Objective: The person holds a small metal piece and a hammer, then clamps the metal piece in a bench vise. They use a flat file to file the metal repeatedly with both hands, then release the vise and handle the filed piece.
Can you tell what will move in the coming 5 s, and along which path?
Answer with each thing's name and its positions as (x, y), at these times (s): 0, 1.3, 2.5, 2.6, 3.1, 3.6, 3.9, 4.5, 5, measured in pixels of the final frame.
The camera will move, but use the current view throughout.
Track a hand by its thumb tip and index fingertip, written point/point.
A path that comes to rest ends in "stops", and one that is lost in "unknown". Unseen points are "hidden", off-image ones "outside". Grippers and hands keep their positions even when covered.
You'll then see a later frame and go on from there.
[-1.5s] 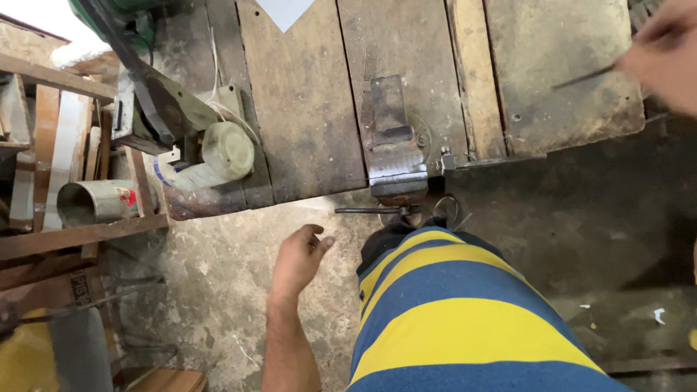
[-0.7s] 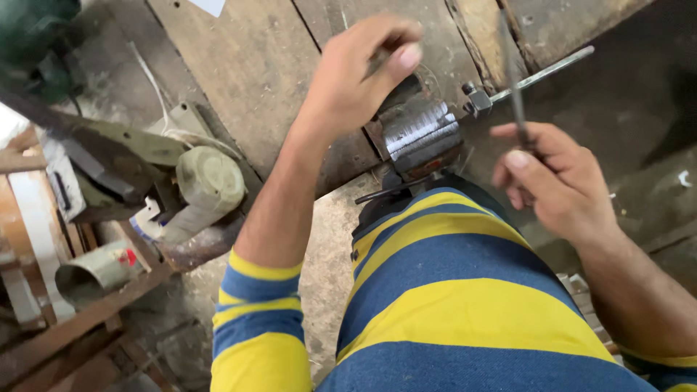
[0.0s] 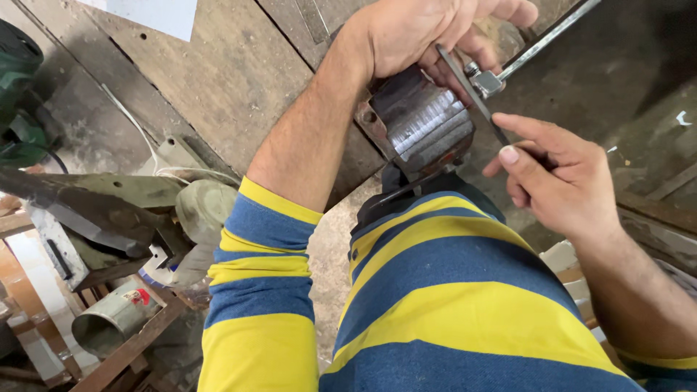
thin flat metal file: (481, 106) (471, 102) (473, 109) (471, 105) (475, 111) (478, 124) (473, 118) (462, 105) (478, 128)
left hand: outside/(516, 19) outside/(525, 6) outside/(517, 12) (472, 4)/(519, 17) outside/(525, 1) outside/(522, 4) outside/(517, 11) outside/(527, 14) (446, 68)/(415, 62)
right hand: (509, 154)/(499, 119) (506, 163)/(493, 130) (505, 162)/(491, 130) (503, 163)/(490, 130) (507, 163)/(491, 133) (503, 168)/(486, 134) (500, 163)/(485, 129) (502, 163)/(487, 134) (502, 165)/(487, 134)

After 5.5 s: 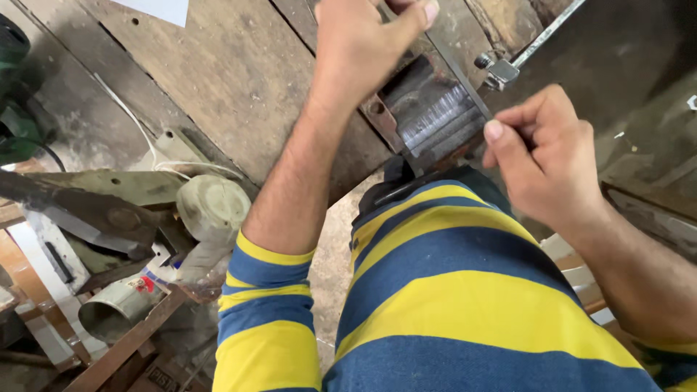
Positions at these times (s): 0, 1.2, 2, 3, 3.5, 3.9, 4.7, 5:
thin flat metal file: (463, 82) (489, 127) (457, 86) (450, 88) (451, 84) (465, 115) (448, 95) (439, 89)
left hand: (441, 12)/(418, 22) (452, 57)/(424, 66) (431, 18)/(407, 31) (427, 15)/(398, 33) (408, 18)/(386, 28) (436, 45)/(410, 54) (419, 31)/(395, 45) (415, 28)/(391, 40)
right hand: (496, 135)/(512, 132) (506, 158)/(519, 161) (491, 143)/(505, 143) (487, 144)/(498, 145) (487, 136)/(499, 139) (488, 149)/(499, 152) (481, 150)/(493, 153) (478, 147)/(491, 149)

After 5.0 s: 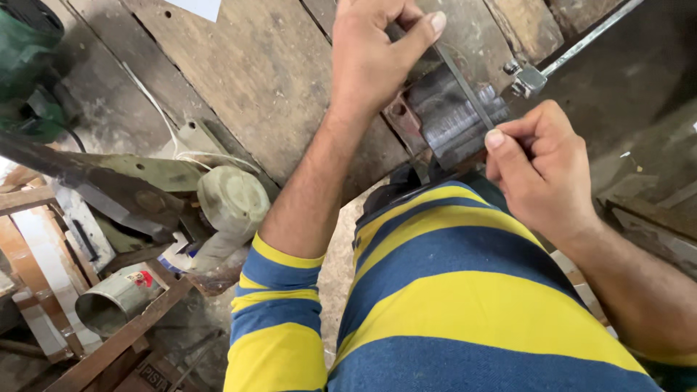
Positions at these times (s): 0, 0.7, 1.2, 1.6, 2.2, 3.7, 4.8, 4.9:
thin flat metal file: (467, 91) (472, 98) (488, 130) (470, 93) (474, 115) (461, 98) (459, 113) (475, 142)
left hand: (448, 32)/(423, 42) (450, 32)/(423, 41) (461, 60)/(438, 67) (438, 25)/(415, 34) (451, 50)/(429, 55) (430, 34)/(407, 47) (437, 52)/(416, 60) (450, 68)/(426, 71)
right hand: (501, 150)/(514, 152) (503, 154)/(515, 157) (509, 163)/(519, 169) (501, 151)/(510, 153) (500, 162)/(510, 165) (496, 157)/(505, 160) (489, 168)/(500, 172) (493, 171)/(505, 175)

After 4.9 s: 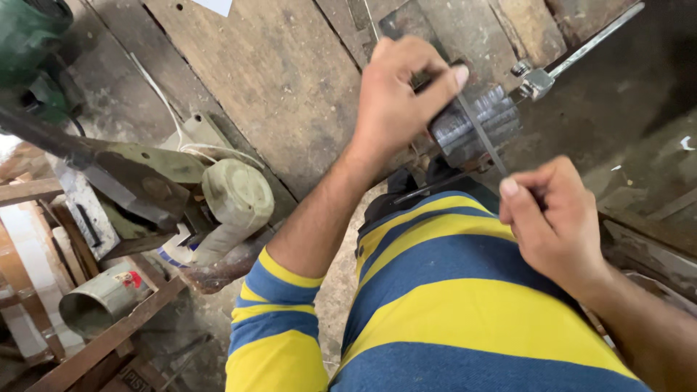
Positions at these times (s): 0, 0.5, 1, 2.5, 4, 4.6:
thin flat metal file: (485, 138) (465, 106) (477, 135) (462, 118) (461, 135) (452, 111)
left hand: (462, 66)/(438, 68) (443, 48)/(423, 55) (460, 66)/(439, 70) (437, 63)/(418, 67) (445, 67)/(423, 78) (426, 57)/(408, 67)
right hand: (501, 168)/(513, 172) (497, 161)/(509, 165) (498, 172)/(509, 177) (492, 167)/(505, 170) (482, 177)/(495, 181) (482, 170)/(493, 172)

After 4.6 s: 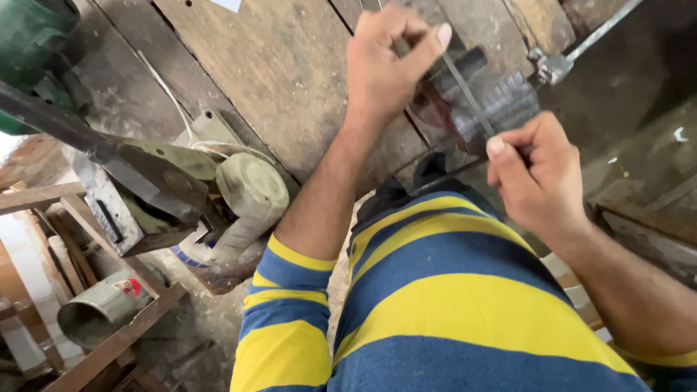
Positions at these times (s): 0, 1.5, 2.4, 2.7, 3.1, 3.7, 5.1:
thin flat metal file: (470, 99) (483, 137) (472, 129) (461, 109) (455, 99) (455, 105) (449, 104)
left hand: (444, 45)/(426, 56) (456, 68)/(438, 74) (449, 70)/(435, 82) (438, 50)/(422, 60) (425, 41)/(410, 49) (433, 48)/(417, 58) (420, 49)/(408, 60)
right hand: (501, 157)/(512, 159) (500, 165)/(510, 171) (497, 175)/(506, 178) (490, 163)/(503, 167) (488, 150)/(496, 154) (487, 163)/(499, 169) (483, 157)/(492, 162)

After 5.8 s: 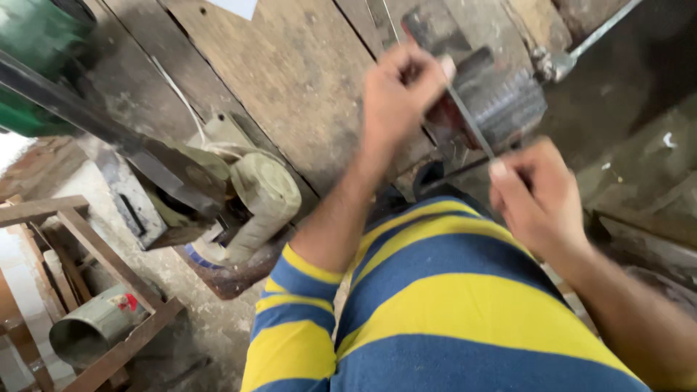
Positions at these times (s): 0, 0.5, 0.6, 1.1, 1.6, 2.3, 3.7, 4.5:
thin flat metal file: (472, 123) (471, 108) (479, 115) (474, 129) (476, 131) (475, 131) (465, 112) (477, 119)
left hand: (448, 65)/(436, 77) (431, 52)/(425, 63) (446, 79)/(437, 83) (459, 148)/(456, 139) (457, 149)/(457, 138) (458, 148)/(457, 138) (460, 146)/(458, 136) (445, 58)/(439, 57)
right hand: (498, 168)/(507, 170) (499, 158)/(514, 156) (495, 166)/(514, 157) (490, 179)/(496, 159) (494, 176)/(496, 162) (493, 179)/(497, 163) (486, 163)/(488, 146) (503, 160)/(521, 160)

